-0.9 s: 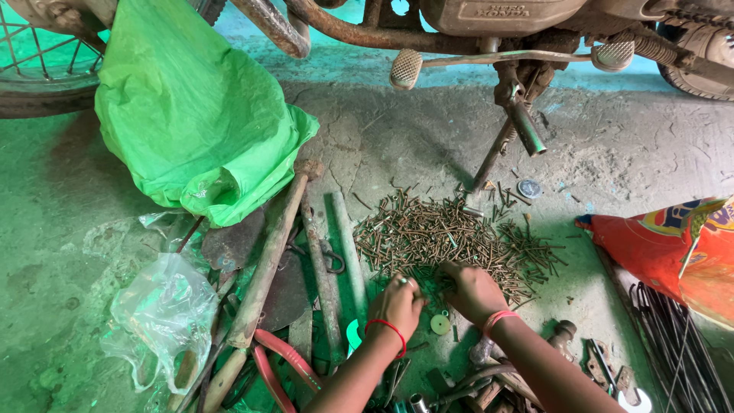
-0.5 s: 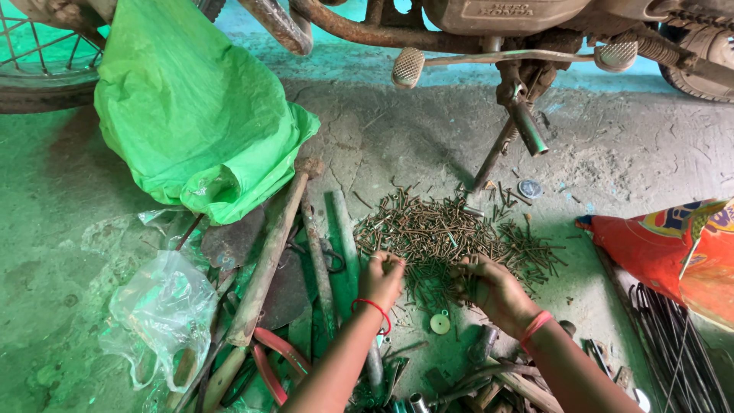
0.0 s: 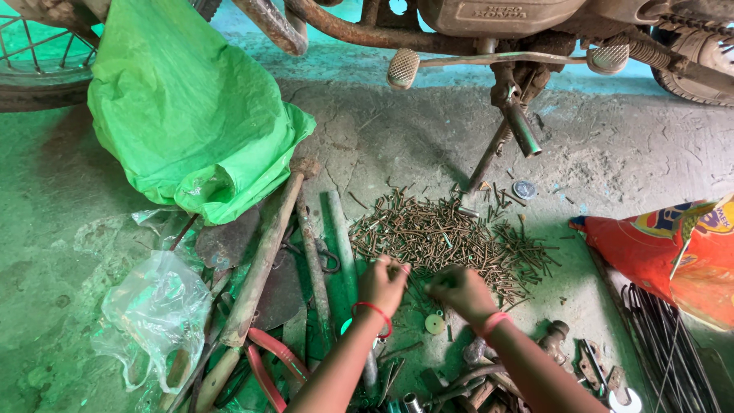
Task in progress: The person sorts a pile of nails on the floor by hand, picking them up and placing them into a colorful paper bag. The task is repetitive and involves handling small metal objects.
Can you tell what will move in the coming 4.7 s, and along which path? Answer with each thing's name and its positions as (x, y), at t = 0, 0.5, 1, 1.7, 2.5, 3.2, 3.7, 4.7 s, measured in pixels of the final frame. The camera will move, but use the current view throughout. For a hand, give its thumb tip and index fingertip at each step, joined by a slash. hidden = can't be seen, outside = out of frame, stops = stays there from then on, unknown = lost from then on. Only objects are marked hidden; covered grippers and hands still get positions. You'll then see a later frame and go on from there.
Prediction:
orange printed paper bag: (672, 254) (672, 254) (672, 254) (672, 254) (693, 236) (727, 254) (708, 245) (714, 256)
handful of rusty nails: (442, 287) (431, 279) (448, 278) (482, 277) (690, 276) (691, 271) hidden hidden
left hand: (406, 266)/(397, 274) (377, 254)/(389, 259) (389, 245)/(402, 246) (485, 254)/(498, 246) (670, 256)/(656, 257) (702, 233)/(658, 258) (634, 249)/(607, 250) (473, 303)/(477, 295)
right hand: (427, 289)/(432, 288) (418, 283)/(422, 284) (456, 256)/(450, 257) (482, 262)/(466, 261) (730, 272)/(716, 256) outside/(694, 241) (695, 248)/(693, 236) (505, 313)/(500, 305)

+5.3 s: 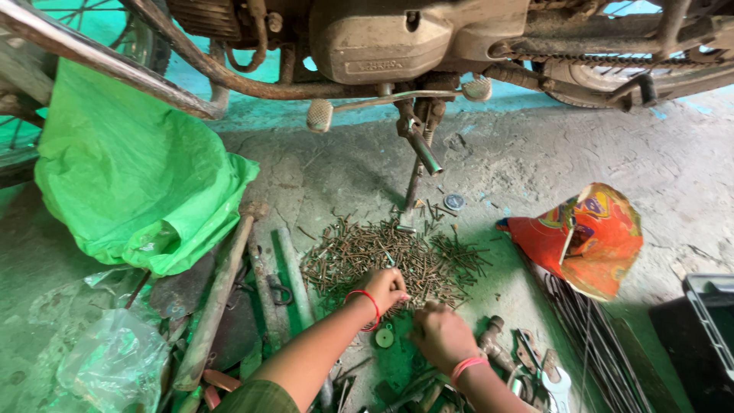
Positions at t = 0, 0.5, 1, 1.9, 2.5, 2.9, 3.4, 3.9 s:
left hand: (409, 295)/(402, 292) (388, 283)/(380, 289) (396, 311)/(394, 307) (386, 310)/(383, 298) (376, 317)/(378, 310) (388, 279)/(384, 280) (386, 275)/(381, 279) (387, 294)/(381, 291)
right hand: (408, 337)/(418, 326) (416, 314)/(416, 310) (414, 305)/(418, 299) (418, 298)/(421, 296) (403, 315)/(394, 309) (415, 296)/(416, 292) (398, 312)/(397, 300) (397, 314)/(391, 301)

